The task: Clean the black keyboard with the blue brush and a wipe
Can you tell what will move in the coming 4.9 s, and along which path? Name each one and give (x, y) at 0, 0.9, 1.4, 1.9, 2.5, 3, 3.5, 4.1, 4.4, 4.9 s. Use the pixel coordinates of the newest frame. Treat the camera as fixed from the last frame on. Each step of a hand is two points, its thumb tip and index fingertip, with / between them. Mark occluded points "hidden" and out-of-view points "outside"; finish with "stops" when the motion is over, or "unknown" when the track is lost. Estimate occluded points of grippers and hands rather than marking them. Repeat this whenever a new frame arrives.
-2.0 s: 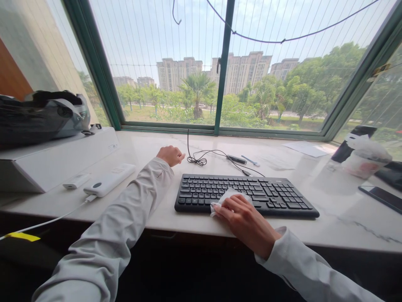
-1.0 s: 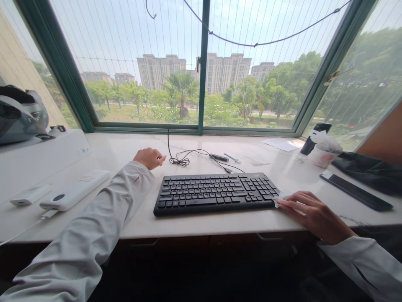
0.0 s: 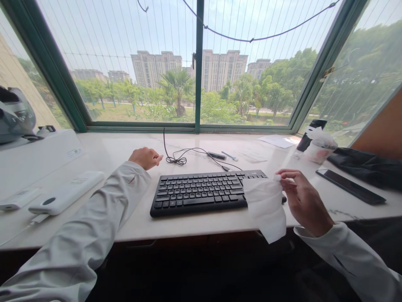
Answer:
white wipe: (266, 205) (241, 200) (243, 203) (232, 203) (223, 202) (188, 206) (161, 206) (158, 200) (160, 203) (178, 203)
right hand: (280, 181)/(278, 180) (247, 206)/(240, 201) (246, 209)/(238, 200) (237, 208)/(227, 199) (224, 207)/(217, 199) (191, 215)/(180, 210) (163, 220)/(154, 216) (156, 211)/(148, 213) (165, 208)/(158, 212) (181, 203)/(176, 207)

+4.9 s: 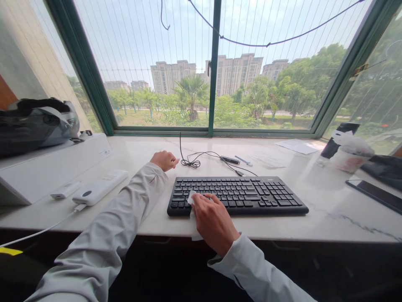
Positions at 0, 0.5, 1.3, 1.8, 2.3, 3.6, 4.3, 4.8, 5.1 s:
white wipe: (193, 204) (219, 203) (261, 203) (256, 198) (235, 196) (177, 189) (191, 201) (218, 199) (234, 198)
right hand: (195, 205)/(191, 208) (221, 203)/(215, 200) (263, 204)/(258, 197) (258, 194)/(257, 195) (236, 196)/(234, 199) (174, 201)/(168, 201) (193, 194)/(190, 196) (219, 194)/(215, 196) (236, 193)/(231, 194)

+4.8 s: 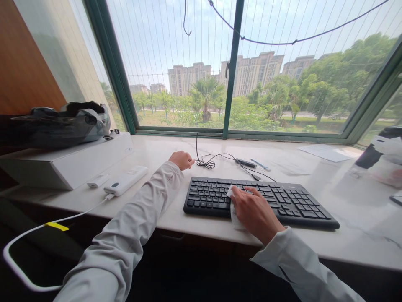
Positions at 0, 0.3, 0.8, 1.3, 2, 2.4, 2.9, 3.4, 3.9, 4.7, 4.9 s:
white wipe: (234, 202) (251, 203) (277, 206) (262, 195) (213, 190) (197, 186) (199, 193) (218, 194) (228, 196) (252, 196) (260, 197)
right hand: (236, 197)/(231, 198) (253, 198)/(248, 198) (276, 199)/(274, 203) (261, 190)/(262, 192) (213, 192)/(212, 194) (195, 195)/(192, 191) (203, 189)/(198, 186) (220, 189)/(217, 187) (227, 189)/(227, 190) (251, 189)/(250, 191) (259, 190)/(257, 190)

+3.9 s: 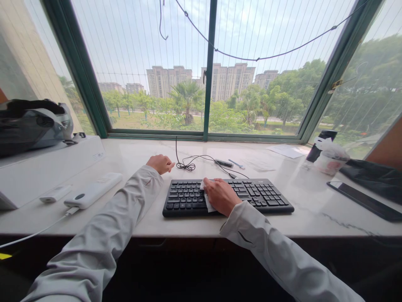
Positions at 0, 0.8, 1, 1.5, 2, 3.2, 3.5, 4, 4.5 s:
white wipe: (207, 195) (229, 193) (236, 193) (251, 188) (245, 191) (174, 183) (176, 198) (198, 197) (230, 196)
right hand: (206, 189)/(206, 190) (227, 187)/(227, 188) (234, 187)/(233, 188) (248, 177)/(248, 179) (240, 183)/(242, 184) (175, 193)/(171, 190) (178, 196)/(175, 195) (198, 191)/(198, 193) (231, 190)/(231, 191)

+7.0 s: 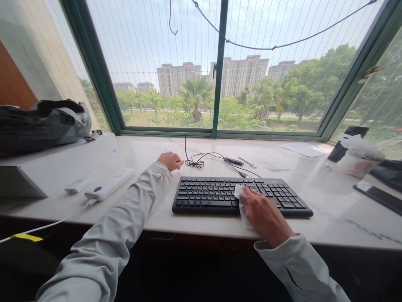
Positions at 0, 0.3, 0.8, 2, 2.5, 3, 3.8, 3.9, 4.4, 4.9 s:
white wipe: (241, 198) (260, 204) (202, 200) (273, 218) (299, 229) (281, 202) (268, 215) (269, 212) (285, 217) (279, 216)
right hand: (242, 196)/(239, 199) (259, 204)/(256, 203) (198, 212)/(193, 203) (275, 222)/(267, 208) (297, 207)/(287, 204) (282, 198)/(281, 192) (272, 215)/(262, 211) (271, 211)/(263, 206) (286, 213)/(281, 208) (283, 217)/(272, 211)

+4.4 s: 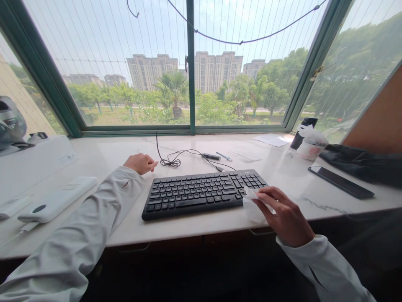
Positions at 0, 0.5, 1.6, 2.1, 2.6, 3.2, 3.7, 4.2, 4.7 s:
black keyboard: (207, 192) (207, 192) (207, 192) (207, 192) (214, 189) (216, 189) (216, 181) (190, 166) (194, 198)
white wipe: (254, 206) (249, 204) (285, 187) (283, 187) (282, 186) (282, 186) (282, 185) (283, 186) (276, 187)
left hand: (159, 163)/(151, 171) (158, 163)/(151, 171) (150, 148)/(144, 156) (209, 206)/(214, 174) (209, 215)/(218, 174) (211, 214)/(219, 176) (218, 195)/(220, 168) (198, 138)/(215, 153) (169, 159)/(216, 152)
right hand: (255, 201)/(250, 198) (253, 206)/(244, 201) (288, 181)/(288, 182) (289, 182)/(287, 182) (289, 183)/(288, 182) (288, 182)/(287, 182) (289, 182)/(287, 182) (288, 183)/(289, 178) (278, 186)/(274, 183)

